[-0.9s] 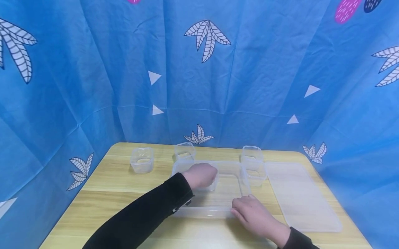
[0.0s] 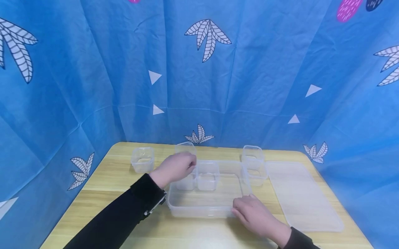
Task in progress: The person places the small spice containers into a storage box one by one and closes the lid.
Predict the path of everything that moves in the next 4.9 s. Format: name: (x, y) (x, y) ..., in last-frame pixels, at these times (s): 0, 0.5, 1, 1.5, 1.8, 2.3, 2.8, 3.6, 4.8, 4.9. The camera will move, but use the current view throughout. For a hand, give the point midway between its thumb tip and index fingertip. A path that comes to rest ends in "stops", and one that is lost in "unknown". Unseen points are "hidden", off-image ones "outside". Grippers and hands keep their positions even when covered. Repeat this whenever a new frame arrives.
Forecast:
small clear plastic container: (143, 159) (143, 159) (143, 159) (144, 157) (144, 159) (144, 160) (143, 162) (147, 166) (160, 166) (163, 166)
left hand: (190, 167) (167, 162) (153, 158) (148, 161) (146, 164) (143, 165) (139, 167) (146, 169) (165, 173) (168, 173)

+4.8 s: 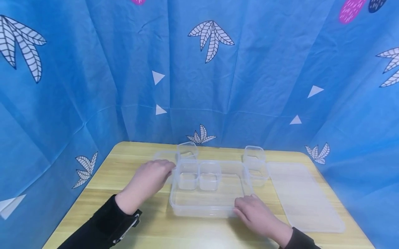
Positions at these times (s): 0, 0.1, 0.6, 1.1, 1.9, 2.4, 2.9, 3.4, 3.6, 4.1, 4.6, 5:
small clear plastic container: (165, 165) (167, 165) (182, 170) (186, 176) (186, 185) (186, 188) (186, 190) stops
left hand: (168, 172) (171, 172) (181, 179) (188, 186) (187, 193) (185, 199) (186, 202) (187, 205) (186, 206) (187, 206) (187, 207) (186, 203)

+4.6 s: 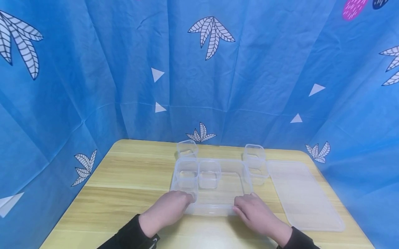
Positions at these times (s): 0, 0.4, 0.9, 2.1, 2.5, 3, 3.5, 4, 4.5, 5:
left hand: (186, 205) (185, 202) (180, 189) (170, 175) stops

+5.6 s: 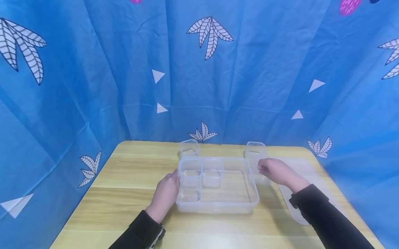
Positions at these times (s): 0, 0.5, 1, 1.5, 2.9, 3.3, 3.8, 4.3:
small clear plastic container: (259, 169) (258, 163) (252, 161) (243, 168) (240, 173) (239, 175) (238, 180) (237, 182)
right hand: (257, 171) (259, 166) (247, 168) (237, 179) (235, 185) (234, 186) (234, 187) (232, 188)

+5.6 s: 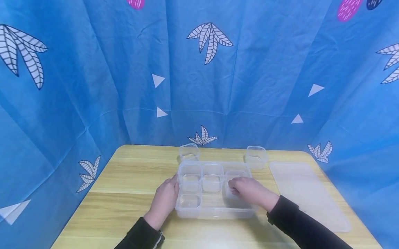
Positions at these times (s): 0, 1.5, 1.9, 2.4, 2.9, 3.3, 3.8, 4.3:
right hand: (232, 191) (232, 183) (231, 185) (232, 177) (241, 164) (247, 159) (247, 157) (248, 162)

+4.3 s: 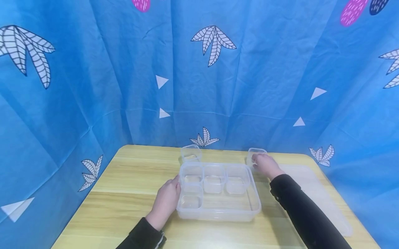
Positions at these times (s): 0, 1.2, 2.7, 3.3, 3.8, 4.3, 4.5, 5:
small clear plastic container: (256, 158) (261, 161) (247, 166) (232, 180) (221, 191) (215, 194) stops
right hand: (250, 164) (257, 163) (238, 176) (223, 191) (215, 201) (211, 206) (210, 206) (207, 208)

